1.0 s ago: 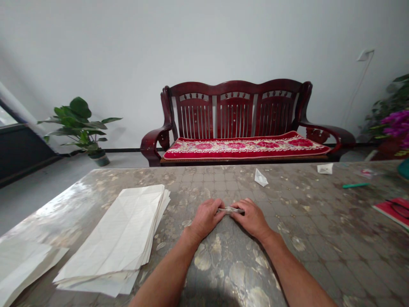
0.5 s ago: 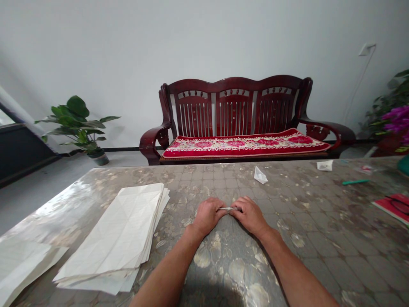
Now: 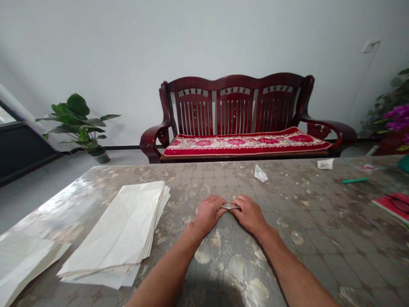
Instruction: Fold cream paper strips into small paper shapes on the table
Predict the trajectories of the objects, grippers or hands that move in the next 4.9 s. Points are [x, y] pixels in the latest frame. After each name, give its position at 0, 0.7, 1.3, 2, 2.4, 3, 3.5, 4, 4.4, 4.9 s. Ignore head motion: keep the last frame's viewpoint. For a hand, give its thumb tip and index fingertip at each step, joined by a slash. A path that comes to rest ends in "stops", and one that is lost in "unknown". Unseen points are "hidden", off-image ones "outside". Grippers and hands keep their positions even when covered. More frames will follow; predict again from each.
folded cream paper boat: [229, 206] [226, 203] [224, 196] [224, 199] [221, 199] [222, 204] [228, 203] [235, 206] stops
left hand: [228, 208]/[226, 208] [219, 200]/[216, 193] [223, 200]/[219, 185] [223, 204]/[221, 188] [219, 203]/[215, 184] [210, 207]/[217, 190] [212, 210]/[225, 206] [224, 218]/[237, 217] [221, 213]/[232, 208] [230, 215]/[235, 215]
right hand: [230, 206]/[231, 209] [236, 202]/[236, 202] [231, 199]/[232, 198] [228, 202]/[226, 199] [230, 208]/[224, 200] [235, 206]/[229, 209] [245, 205]/[236, 202] [246, 202]/[239, 199] [247, 203]/[242, 196] [247, 211]/[238, 209]

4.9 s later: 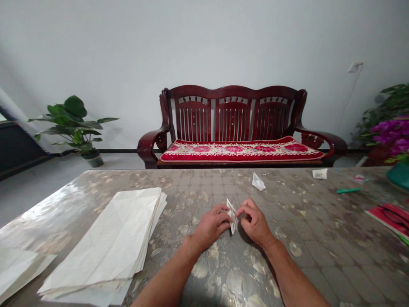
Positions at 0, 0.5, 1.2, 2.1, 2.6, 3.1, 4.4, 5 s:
folded cream paper boat: [232, 216] [234, 217] [235, 218] [227, 211] [275, 181] [272, 183] stops
left hand: [229, 225]/[233, 224] [232, 225]/[233, 226] [235, 229]/[235, 229] [221, 211]/[221, 208] [211, 201]/[213, 202] [213, 203]/[215, 204] [213, 207]/[218, 204] [157, 211]/[142, 199]
right hand: [245, 221]/[237, 218] [244, 220]/[239, 224] [243, 220]/[239, 225] [236, 216]/[232, 216] [281, 190]/[279, 189] [278, 191]/[275, 189] [252, 207]/[253, 200] [250, 209]/[247, 204]

